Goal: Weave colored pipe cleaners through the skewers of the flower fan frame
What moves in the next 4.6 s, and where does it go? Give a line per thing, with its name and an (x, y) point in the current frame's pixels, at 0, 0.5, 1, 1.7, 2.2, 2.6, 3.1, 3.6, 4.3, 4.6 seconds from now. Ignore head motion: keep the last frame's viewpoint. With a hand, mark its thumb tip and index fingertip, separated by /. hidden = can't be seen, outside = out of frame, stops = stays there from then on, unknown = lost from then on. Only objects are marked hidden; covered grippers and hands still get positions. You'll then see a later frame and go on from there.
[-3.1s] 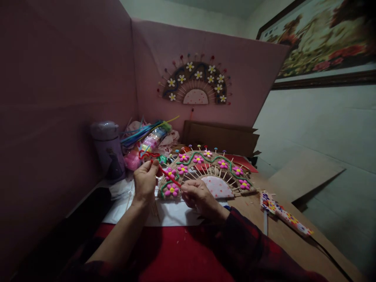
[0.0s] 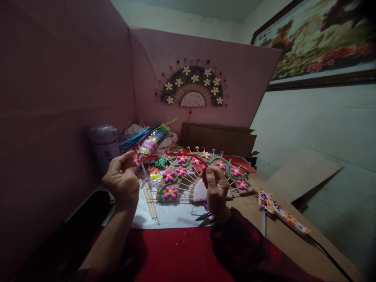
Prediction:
red pipe cleaner: (188, 155) (186, 156) (186, 157) (178, 182) (187, 174) (187, 179) (186, 185) (197, 172) (189, 179) (191, 183)
left hand: (134, 157)/(134, 152) (141, 158)/(138, 153) (136, 156)/(137, 153) (178, 172)/(181, 181) (184, 175)/(181, 178) (206, 254)/(201, 261) (191, 187)/(183, 189) (185, 168)/(186, 161) (189, 173)/(185, 164) (193, 177)/(188, 168)
right hand: (208, 170)/(203, 174) (206, 171)/(201, 175) (206, 173)/(201, 176) (197, 178)/(190, 178) (192, 175)/(189, 179) (194, 174)/(192, 179) (196, 171)/(188, 178) (194, 170)/(194, 174) (193, 182)/(186, 176) (191, 184)/(189, 183)

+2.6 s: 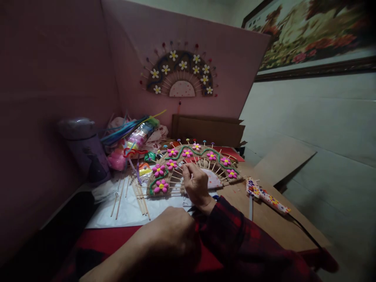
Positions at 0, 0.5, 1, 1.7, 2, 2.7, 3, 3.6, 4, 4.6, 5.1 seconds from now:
red pipe cleaner: (176, 173) (176, 179) (187, 165) (179, 173) (181, 177) (183, 172) (184, 175) (194, 163) (207, 164) (193, 163) (182, 169)
left hand: (197, 245)/(192, 251) (180, 181)/(172, 184) (173, 162)/(175, 155) (178, 167)/(174, 158) (182, 170)/(177, 162) (175, 166)/(172, 161) (181, 169)/(176, 164) (184, 170)/(183, 176) (202, 237)/(195, 240) (210, 255)/(215, 251) (179, 167)/(179, 169)
right hand: (184, 168)/(182, 172) (185, 165)/(178, 172) (184, 164)/(183, 168) (183, 176)/(176, 170) (181, 178)/(178, 177) (179, 174)/(176, 172) (183, 176)/(178, 176) (189, 163)/(182, 168) (222, 148)/(208, 152) (217, 150)/(202, 153) (204, 165)/(190, 165)

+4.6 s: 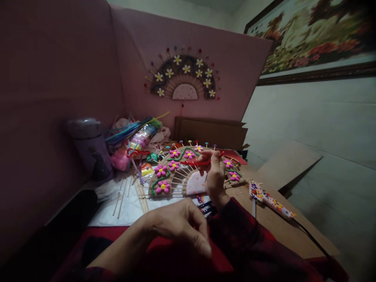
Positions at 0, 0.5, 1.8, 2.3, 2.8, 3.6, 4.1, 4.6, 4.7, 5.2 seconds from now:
red pipe cleaner: (195, 164) (184, 169) (198, 160) (200, 165) (195, 153) (193, 165) (200, 160) (202, 161) (202, 161) (189, 188)
left hand: (211, 255)/(216, 251) (181, 167)/(181, 169) (178, 165)/(176, 165) (178, 165)/(175, 168) (184, 170)/(181, 175) (183, 179)/(179, 182) (185, 172)/(185, 177) (185, 171)/(185, 178) (187, 172)/(185, 178) (182, 171)/(179, 177)
right hand: (219, 151)/(204, 154) (206, 165)/(192, 165) (186, 165)/(186, 171) (181, 169)/(183, 172) (184, 165)/(185, 170) (179, 172)/(183, 176) (184, 165)/(186, 168) (184, 167)/(186, 168) (184, 166)/(186, 168) (181, 177)/(178, 178)

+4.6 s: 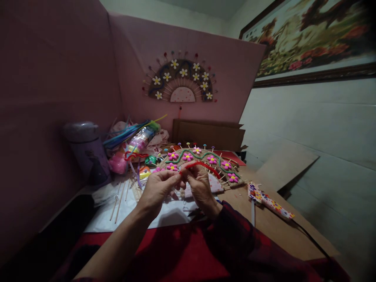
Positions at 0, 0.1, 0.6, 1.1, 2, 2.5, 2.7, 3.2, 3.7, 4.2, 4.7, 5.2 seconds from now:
red pipe cleaner: (200, 163) (200, 163) (187, 190) (199, 167) (198, 184) (203, 170) (201, 174) (198, 180) (198, 183) (198, 174) (198, 173) (191, 182)
left hand: (183, 174)/(183, 181) (185, 174)/(183, 181) (180, 174)/(178, 180) (182, 174)/(180, 176) (177, 173)/(174, 179) (181, 174)/(181, 175) (181, 173)/(178, 177) (179, 175)/(181, 175) (179, 176)/(177, 177) (178, 171)/(176, 174) (180, 173)/(179, 175) (176, 177)/(179, 177)
right hand: (182, 169)/(184, 170) (182, 168)/(184, 170) (179, 179)/(176, 181) (181, 171)/(183, 174) (178, 175)/(180, 178) (183, 169)/(183, 172) (182, 171)/(182, 174) (182, 173)/(181, 174) (178, 176)/(180, 180) (180, 172)/(179, 173) (181, 172)/(180, 173) (180, 176)/(177, 176)

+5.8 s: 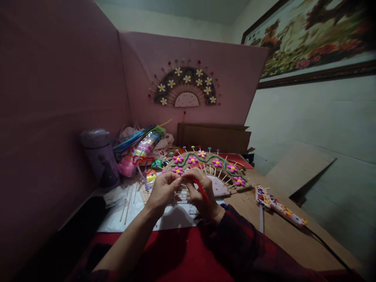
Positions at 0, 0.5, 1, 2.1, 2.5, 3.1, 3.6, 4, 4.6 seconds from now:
red pipe cleaner: (199, 185) (197, 193) (192, 195) (189, 194) (201, 183) (199, 185) (189, 192) (198, 186) (194, 185)
left hand: (187, 177)/(181, 182) (183, 176)/(181, 183) (182, 177)/(177, 182) (180, 173)/(176, 181) (187, 179)/(182, 183) (183, 175)/(181, 182) stops
right hand: (187, 179)/(183, 181) (185, 182)/(182, 182) (183, 187)/(179, 186) (181, 188)/(177, 186) (189, 178)/(188, 180) (187, 179)/(185, 181) (182, 186)/(180, 188) (189, 180)/(186, 183) (187, 182)/(183, 184)

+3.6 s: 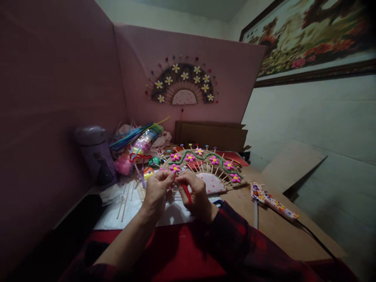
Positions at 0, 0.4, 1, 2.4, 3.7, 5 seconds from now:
red pipe cleaner: (186, 189) (195, 183) (191, 182) (193, 182) (192, 171) (176, 189)
left hand: (178, 172)/(172, 179) (181, 172)/(178, 180) (179, 171)/(176, 179) (180, 173)/(178, 179) (183, 178)/(180, 174) (178, 180)/(173, 181)
right hand: (179, 183)/(177, 185) (186, 177)/(183, 180) (184, 179)/(180, 182) (186, 179)/(181, 180) (183, 172)/(183, 175) (179, 187)/(172, 190)

